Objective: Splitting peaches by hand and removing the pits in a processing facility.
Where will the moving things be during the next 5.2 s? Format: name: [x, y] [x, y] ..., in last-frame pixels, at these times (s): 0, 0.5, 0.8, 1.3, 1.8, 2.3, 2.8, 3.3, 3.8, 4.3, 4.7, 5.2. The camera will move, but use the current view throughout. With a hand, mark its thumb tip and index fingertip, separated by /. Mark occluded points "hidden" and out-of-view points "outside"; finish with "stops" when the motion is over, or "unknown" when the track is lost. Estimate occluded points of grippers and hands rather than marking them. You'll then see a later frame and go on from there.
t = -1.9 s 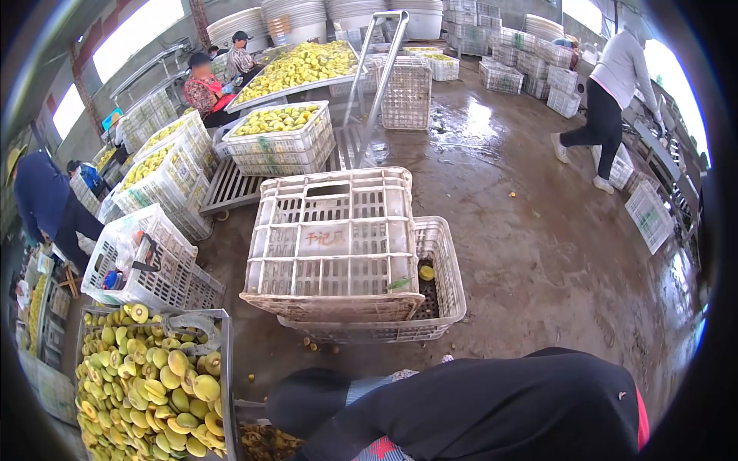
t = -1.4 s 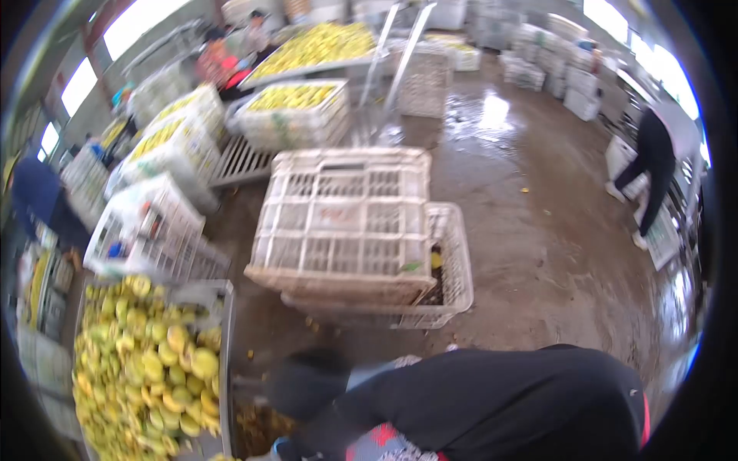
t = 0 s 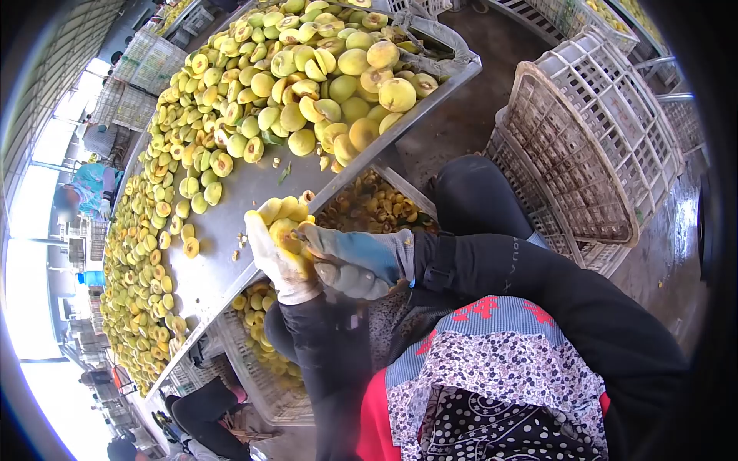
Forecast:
small curved pitting knife: [302, 236] [317, 234] [315, 243] [318, 241] [296, 243] [306, 246] [304, 258] [302, 271] [333, 216] [323, 195] [295, 210] [299, 221]
yellow-green peach half: [287, 236] [297, 242] [301, 240] [297, 257] [282, 250] [293, 243] [305, 230] [260, 269] hidden hidden hidden hidden
yellow-green peach half: [302, 142] [302, 142] [302, 142] [302, 142] [302, 142] [302, 142] [302, 142] [302, 142] [302, 142] [270, 175] [282, 206] [280, 218]
left hand: [263, 214]/[277, 207] [286, 219]/[299, 213] [297, 219]/[306, 219] [287, 241]/[291, 200] [248, 227]/[275, 207] [251, 230]/[286, 217] [272, 213]/[309, 226] [222, 255]/[240, 257] [282, 164]/[273, 144] [269, 165]/[268, 155] [252, 202]/[268, 180] [248, 214]/[262, 194]
right hand: [309, 224]/[335, 272] [315, 210]/[332, 255] [312, 218]/[337, 265] [315, 217]/[335, 262] [298, 250]/[330, 287] [298, 256]/[298, 269] [310, 248]/[336, 283] [315, 276]/[339, 294] [337, 229]/[354, 223] [323, 208]/[333, 204] [297, 225]/[294, 236] [301, 233]/[312, 248]

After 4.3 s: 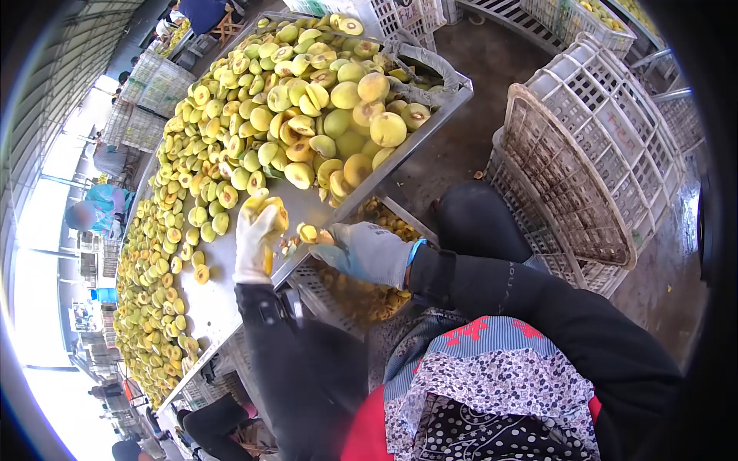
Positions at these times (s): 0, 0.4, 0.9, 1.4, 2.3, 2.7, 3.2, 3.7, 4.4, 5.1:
small curved pitting knife: [321, 237] [296, 251] [300, 261] [307, 261] [308, 271] [307, 276] [300, 300] [311, 234] [311, 226] [304, 243]
yellow-green peach half: [273, 216] [284, 248] [282, 259] [287, 262] [291, 268] [296, 270] [269, 290] hidden hidden hidden
yellow peach half: [299, 175] [299, 175] [299, 175] [299, 175] [299, 175] [299, 175] [299, 175] [299, 175] [282, 224] [290, 244]
left hand: [271, 208]/[270, 196] [255, 246]/[270, 224] [252, 256]/[265, 236] [296, 252]/[275, 237] [253, 259]/[276, 244] [264, 254]/[288, 249] [237, 278]/[250, 274] [274, 198]/[254, 182] [267, 223]/[272, 211] [289, 234]/[278, 220]
right hand: [320, 251]/[331, 245] [297, 266]/[296, 274] [300, 274]/[313, 285] [305, 272]/[310, 270] [300, 285]/[308, 285] [299, 287]/[309, 304] [303, 298]/[335, 329] [313, 253]/[308, 254] [306, 240]/[306, 241] [303, 257]/[306, 248]

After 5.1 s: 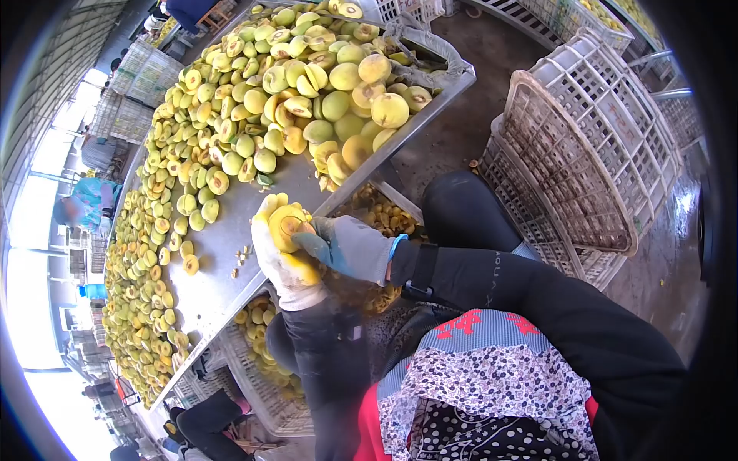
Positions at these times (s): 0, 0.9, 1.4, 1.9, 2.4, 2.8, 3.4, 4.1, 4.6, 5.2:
small curved pitting knife: [302, 227] hidden hidden hidden [306, 268] [306, 223] [309, 200] [301, 234] [308, 244] [305, 246]
yellow peach half: [288, 227] [297, 225] [305, 237] [289, 247] [226, 352] hidden hidden hidden hidden hidden
yellow-green peach half: [265, 160] [265, 160] [265, 160] [265, 160] [265, 160] [265, 160] [262, 201] [274, 241] [289, 245] [297, 239]
left hand: [287, 215]/[275, 201] [276, 215]/[295, 206] [275, 214]/[309, 219] [250, 231]/[280, 223] [188, 345]/[181, 340] [262, 179]/[241, 161] [260, 188]/[259, 176] [246, 230]/[263, 203] [272, 225]/[284, 212] [265, 225]/[294, 209]
right hand: [301, 241]/[303, 233] [307, 233]/[309, 259] [294, 251]/[326, 288] [292, 268]/[316, 295] [310, 279]/[319, 278] [305, 237]/[299, 252] [306, 217]/[299, 226] [300, 247]/[307, 241] [307, 259]/[321, 250] [303, 256]/[307, 257]

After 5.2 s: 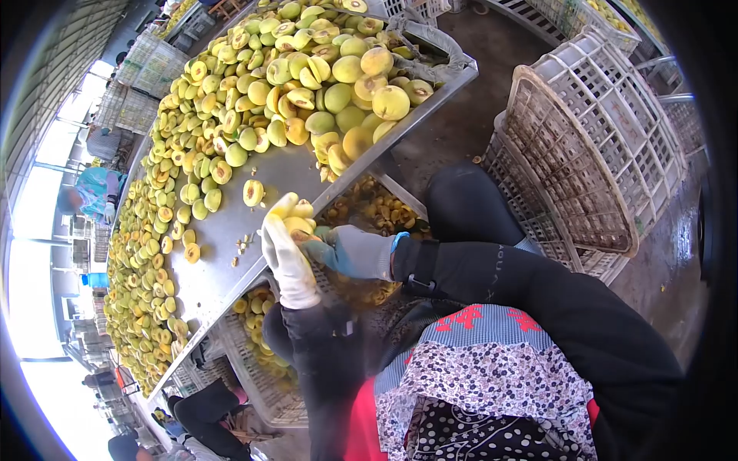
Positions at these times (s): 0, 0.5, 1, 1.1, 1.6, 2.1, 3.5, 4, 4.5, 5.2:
small curved pitting knife: [304, 236] [299, 252] [293, 269] [296, 266] [306, 256] [315, 246] [302, 218] [302, 229] [298, 246] [313, 260]
yellow-green peach half: [296, 228] [298, 243] [262, 248] [264, 248] [296, 251] [259, 251] hidden hidden hidden hidden
yellow peach half: [254, 192] [254, 192] [254, 192] [254, 192] [254, 192] [254, 192] [261, 208] [288, 230] [292, 239] hidden
left hand: [265, 214]/[294, 200] [255, 224]/[287, 215] [221, 242]/[237, 213] [227, 242]/[243, 216] [254, 235]/[292, 224] [236, 250]/[243, 222] [253, 188]/[255, 185] [254, 218]/[273, 198] [261, 216]/[289, 218] [194, 315]/[196, 311]
right hand: [302, 246]/[306, 247] [302, 252]/[329, 288] [303, 270]/[334, 301] [301, 262]/[323, 292] [301, 260]/[330, 294] [313, 263]/[321, 261] [307, 233]/[312, 222] [296, 240]/[300, 240] [296, 255]/[311, 282] [320, 268]/[326, 279]

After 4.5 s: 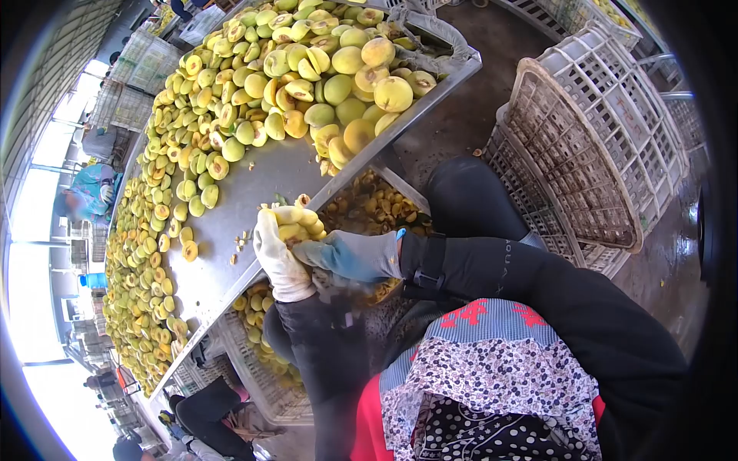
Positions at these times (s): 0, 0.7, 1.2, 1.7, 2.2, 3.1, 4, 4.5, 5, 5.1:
small curved pitting knife: [300, 243] [315, 257] [326, 172] [311, 186] [309, 213] [313, 221] [322, 242] [326, 254] [311, 212] [309, 207]
orange-yellow peach half: [295, 124] [295, 124] [301, 122] [272, 189] [290, 210] [298, 214] [302, 231] [219, 286] hidden hidden
left hand: [260, 212]/[289, 215] [193, 316]/[195, 312] [305, 130]/[297, 100] [246, 173]/[272, 165] [263, 198]/[283, 186] [275, 212]/[284, 191] [267, 206]/[303, 216] [190, 282]/[197, 266] [275, 159]/[257, 149] [283, 165]/[268, 156]
right hand: [297, 253]/[314, 280] [322, 265]/[329, 276] [321, 187]/[311, 197] [310, 201]/[303, 207] [303, 226]/[308, 220] [305, 235]/[299, 238] [304, 250]/[328, 280] [320, 264]/[337, 262] [310, 224]/[315, 221] [311, 218]/[317, 216]

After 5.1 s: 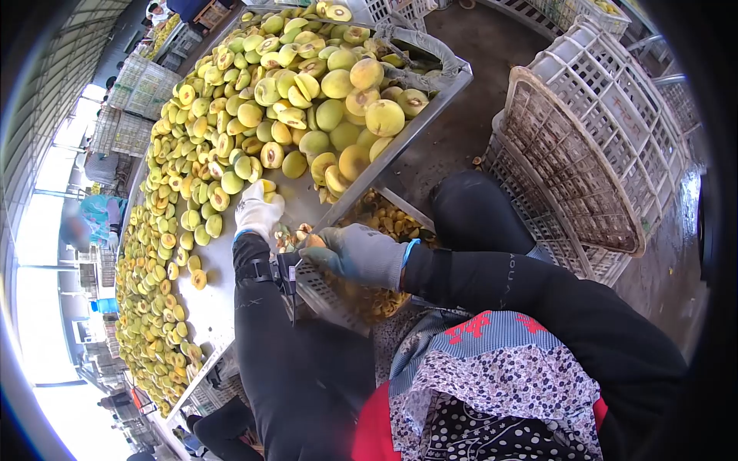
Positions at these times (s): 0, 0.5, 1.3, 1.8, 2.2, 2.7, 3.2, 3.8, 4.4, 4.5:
small curved pitting knife: [309, 241] [304, 245] [301, 265] [293, 289] [324, 281] [313, 221] [311, 236] [304, 256] [300, 277] [305, 274]
yellow-green peach half: [266, 190] [286, 245] [285, 258] [283, 289] [263, 351] hidden hidden hidden hidden hidden
yellow-green peach half: [294, 164] [294, 164] [294, 164] [294, 164] [294, 164] [284, 167] [293, 233] [297, 254] [296, 270] [308, 265]
left hand: [282, 194]/[267, 185] [260, 233]/[281, 216] [252, 247]/[282, 231] [247, 283]/[269, 264] [230, 300]/[221, 295] [299, 174]/[288, 162] [257, 243]/[272, 209] [264, 249]/[275, 223] [274, 237]/[302, 232] [287, 234]/[310, 234]
right hand: [311, 253]/[317, 248] [301, 259]/[305, 260] [306, 270]/[332, 303] [298, 304]/[315, 315] [326, 295]/[344, 283] [317, 236]/[330, 237] [305, 248]/[303, 255] [306, 263]/[300, 277] [305, 277]/[333, 311] [309, 280]/[332, 309]

